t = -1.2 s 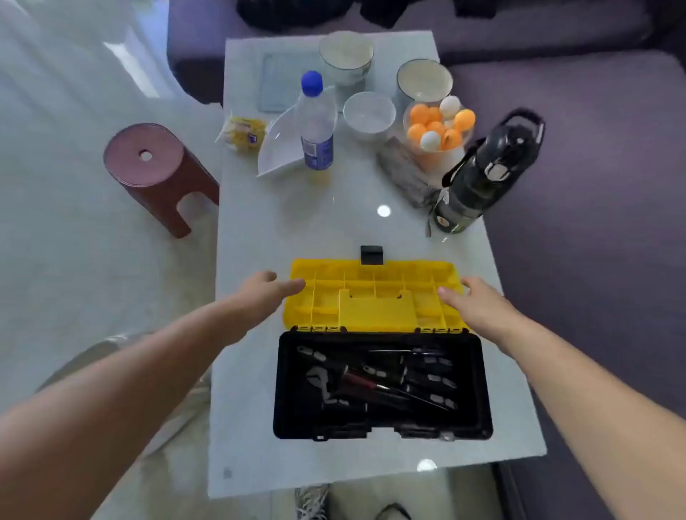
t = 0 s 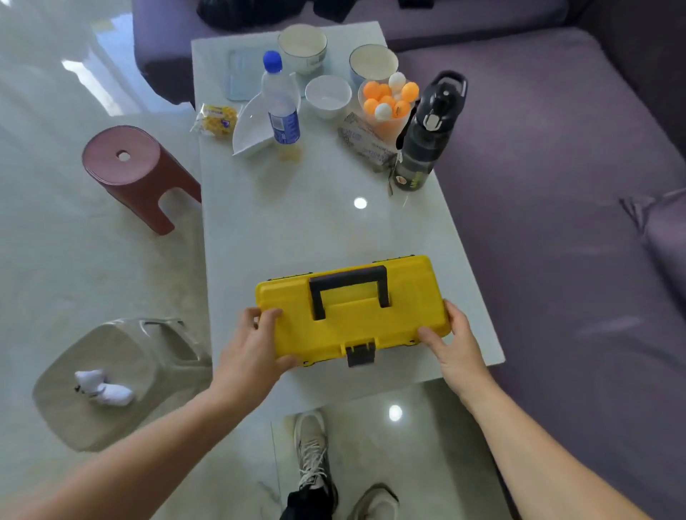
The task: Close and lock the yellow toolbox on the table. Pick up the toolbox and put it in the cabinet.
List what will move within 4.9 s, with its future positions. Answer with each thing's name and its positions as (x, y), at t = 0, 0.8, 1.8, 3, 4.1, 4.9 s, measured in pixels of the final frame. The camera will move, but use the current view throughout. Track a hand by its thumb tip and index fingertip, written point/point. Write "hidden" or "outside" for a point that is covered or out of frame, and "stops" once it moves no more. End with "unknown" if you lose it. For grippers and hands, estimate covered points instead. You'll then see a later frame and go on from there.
yellow and black toolbox: (352, 311) (348, 300) (580, 300) hidden hidden hidden
left hand: (303, 358)/(279, 310) (325, 337)/(315, 260) outside/(629, 243) unknown
right hand: (418, 325)/(436, 298) (370, 319)/(360, 320) (647, 282)/(627, 285) unknown

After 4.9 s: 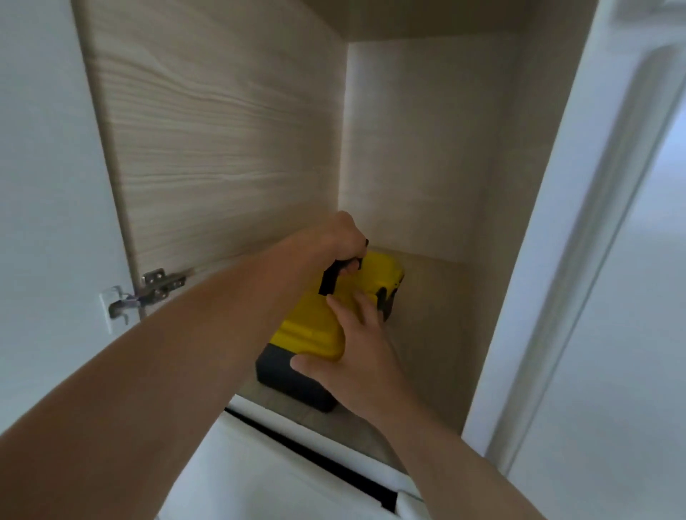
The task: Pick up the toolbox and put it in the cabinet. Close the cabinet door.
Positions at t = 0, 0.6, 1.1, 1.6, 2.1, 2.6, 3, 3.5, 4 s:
yellow and black toolbox: (330, 325) (317, 317) (332, 294) (339, 315) (339, 315) (339, 315) (339, 315) hidden hidden
white cabinet door: (51, 214) (51, 214) (51, 214) (51, 214) hidden hidden (139, 161) (292, 160) (303, 152)
left hand: (362, 254)/(359, 264) (293, 279)/(305, 283) (299, 282)/(305, 278) unknown
right hand: (291, 360)/(328, 290) (299, 345)/(325, 296) (334, 305)/(352, 272) (70, 333)/(49, 244) unknown

